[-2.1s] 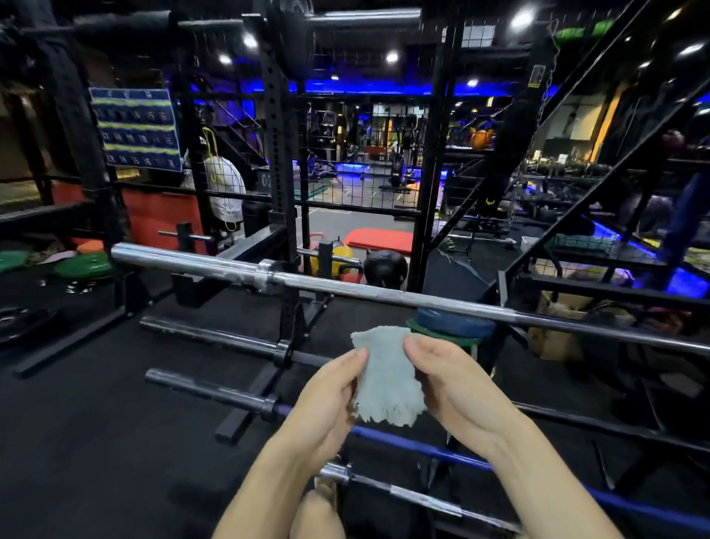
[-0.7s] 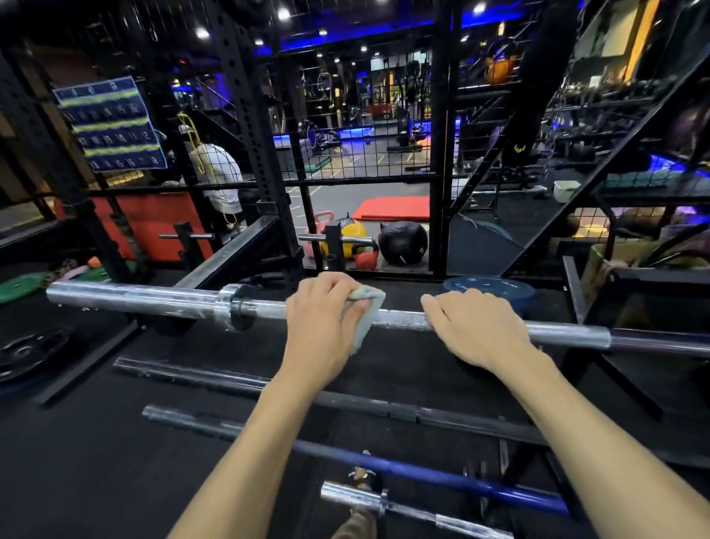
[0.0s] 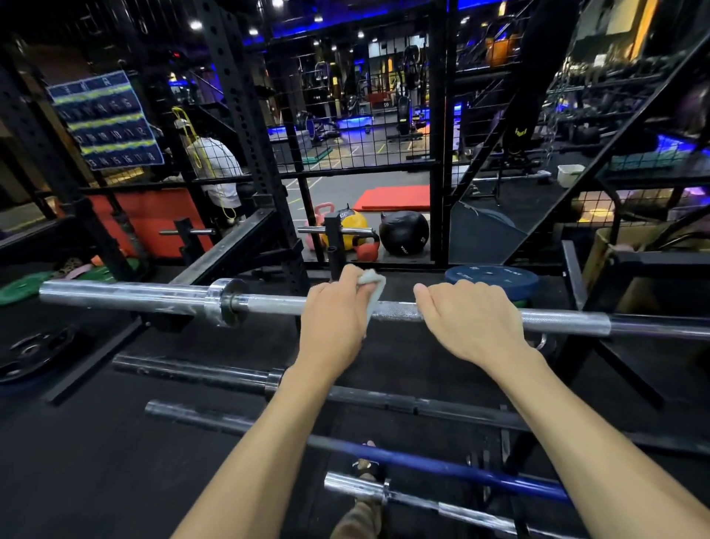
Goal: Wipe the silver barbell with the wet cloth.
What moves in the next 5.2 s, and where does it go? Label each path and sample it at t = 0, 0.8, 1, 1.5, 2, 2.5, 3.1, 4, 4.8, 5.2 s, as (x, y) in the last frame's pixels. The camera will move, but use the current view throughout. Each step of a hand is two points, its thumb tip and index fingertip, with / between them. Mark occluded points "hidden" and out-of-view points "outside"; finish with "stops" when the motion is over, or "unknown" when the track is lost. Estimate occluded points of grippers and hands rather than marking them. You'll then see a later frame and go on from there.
pale green cloth: (372, 292) (325, 300) (350, 302) (378, 299) (389, 308) (398, 300) (402, 288) (407, 296) (405, 307) (347, 282)
left hand: (366, 280)/(363, 286) (316, 273)/(316, 281) (342, 286)/(349, 296) (365, 295)/(372, 296) (376, 302)/(384, 299) (383, 300)/(392, 295) (393, 283)/(401, 281) (389, 302)/(399, 290) (384, 311)/(397, 295) (349, 282)/(346, 277)

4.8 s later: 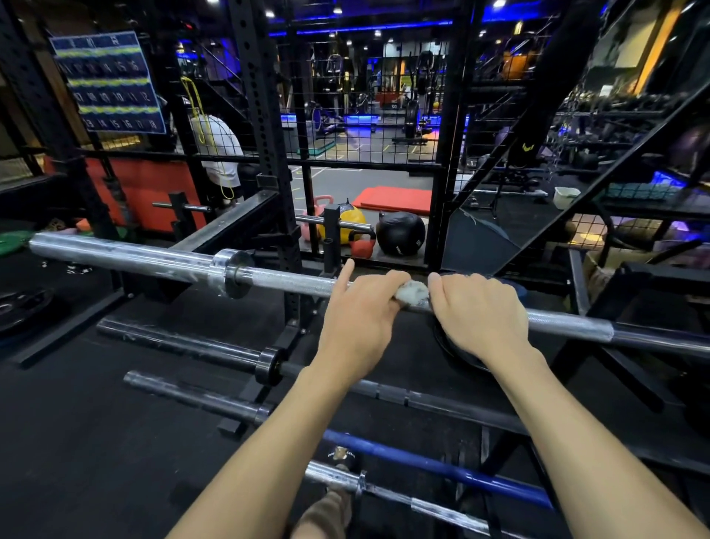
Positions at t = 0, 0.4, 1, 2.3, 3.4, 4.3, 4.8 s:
pale green cloth: (412, 295) (356, 264) (374, 276) (302, 276) (275, 273) (398, 280) (409, 288)
left hand: (390, 296)/(406, 281) (359, 264)/(356, 259) (370, 278)/(368, 276) (295, 283)/(296, 280) (277, 279)/(279, 278) (393, 286)/(400, 276) (403, 280)/(390, 290)
right hand: (437, 274)/(448, 300) (440, 279)/(447, 299) (440, 273)/(451, 301) (435, 278)/(449, 307) (438, 283)/(446, 302) (488, 274)/(501, 308) (491, 274)/(504, 310)

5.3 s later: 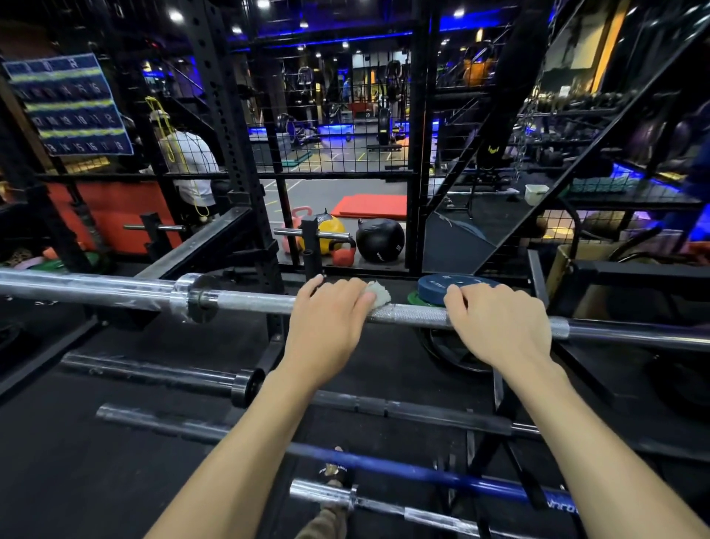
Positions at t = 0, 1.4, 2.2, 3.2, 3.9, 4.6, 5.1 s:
pale green cloth: (377, 295) (386, 305) (432, 325) (534, 326) (443, 334) (518, 332) (450, 323)
left hand: (359, 296)/(361, 307) (375, 290)/(370, 310) (429, 306)/(431, 333) (390, 350)/(387, 286) (390, 359)/(395, 291) (386, 362)/(395, 292) (310, 331)/(299, 316)
right hand: (459, 282)/(473, 318) (466, 281)/(475, 317) (461, 340)/(457, 315) (548, 300)/(562, 296) (454, 318)/(466, 321) (544, 309)/(547, 310) (457, 293)/(472, 304)

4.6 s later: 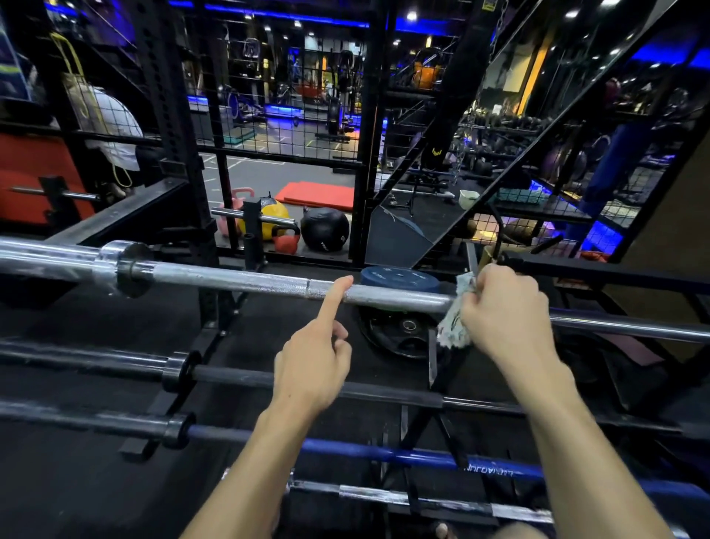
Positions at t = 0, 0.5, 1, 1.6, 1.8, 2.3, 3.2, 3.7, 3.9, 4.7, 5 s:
pale green cloth: (457, 311) (399, 302) (297, 289) (281, 297) (236, 283) (269, 292) (204, 281) (141, 312) (159, 365) (153, 343) (162, 219)
left hand: (337, 339)/(350, 270) (259, 308)/(249, 292) (234, 275)/(244, 288) (238, 276)/(255, 291) (231, 277)/(254, 286) (237, 274)/(253, 286) (155, 307)/(173, 282) outside/(37, 364) outside (32, 410)/(57, 394) (110, 304)/(132, 297)
right hand: (479, 291)/(482, 292) (407, 273)/(420, 284) (307, 271)/(313, 279) (286, 277)/(295, 275) (233, 271)/(246, 264) (279, 272)/(286, 272) (211, 256)/(226, 257) (153, 289)/(162, 294) (163, 337)/(163, 339) (155, 301)/(138, 313) (158, 195)/(141, 190)

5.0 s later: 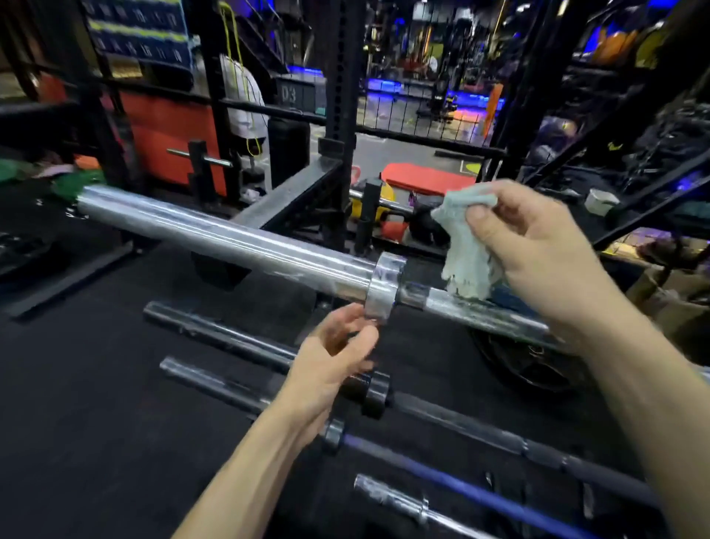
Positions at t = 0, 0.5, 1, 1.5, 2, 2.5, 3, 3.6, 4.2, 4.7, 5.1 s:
pale green cloth: (467, 241) (454, 271) (446, 290) (407, 255) (399, 269) (408, 256) (377, 264) (387, 248) (371, 292) (387, 256) (381, 248)
left hand: (374, 335)/(367, 315) (375, 368)/(366, 316) (327, 355)/(344, 335) (357, 325)/(365, 306) (348, 327)/(363, 306) (345, 324)/(363, 304) (344, 327)/(365, 306) stops
right hand: (468, 208)/(449, 200) (456, 231)/(440, 228) (441, 255)/(431, 249) (399, 237)/(392, 234) (396, 249)/(389, 252) (400, 236)/(403, 240) (392, 257)/(381, 253) (392, 238)/(387, 242) (381, 282)/(367, 281) (387, 243)/(381, 229) (378, 237)/(382, 236)

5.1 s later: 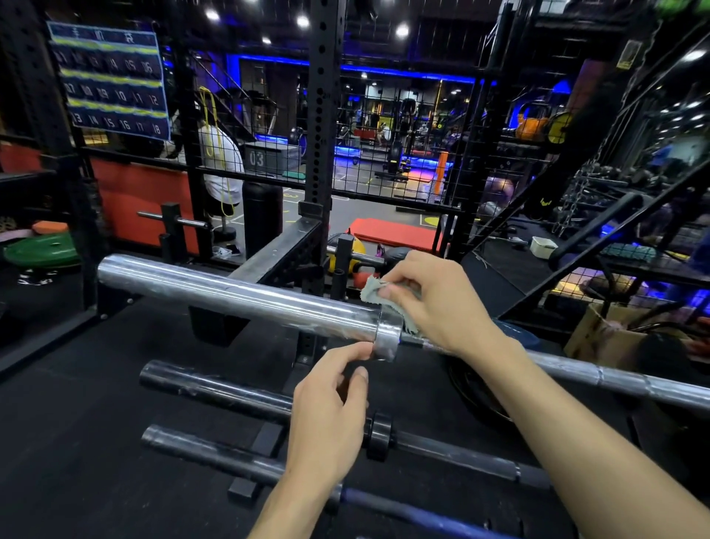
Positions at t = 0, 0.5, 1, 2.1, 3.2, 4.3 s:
pale green cloth: (384, 297) (376, 328) (384, 300) (387, 301) (401, 303) (397, 327)
left hand: (360, 369)/(376, 347) (359, 369)/(375, 346) (368, 368)/(380, 342) (352, 331)/(373, 318) (392, 315)/(402, 303) (391, 349)/(398, 334)
right hand: (381, 288)/(384, 287) (373, 316)/(375, 313) (387, 291)/(382, 278) (390, 293)/(385, 286) (407, 315)/(403, 315) (403, 311)/(400, 312)

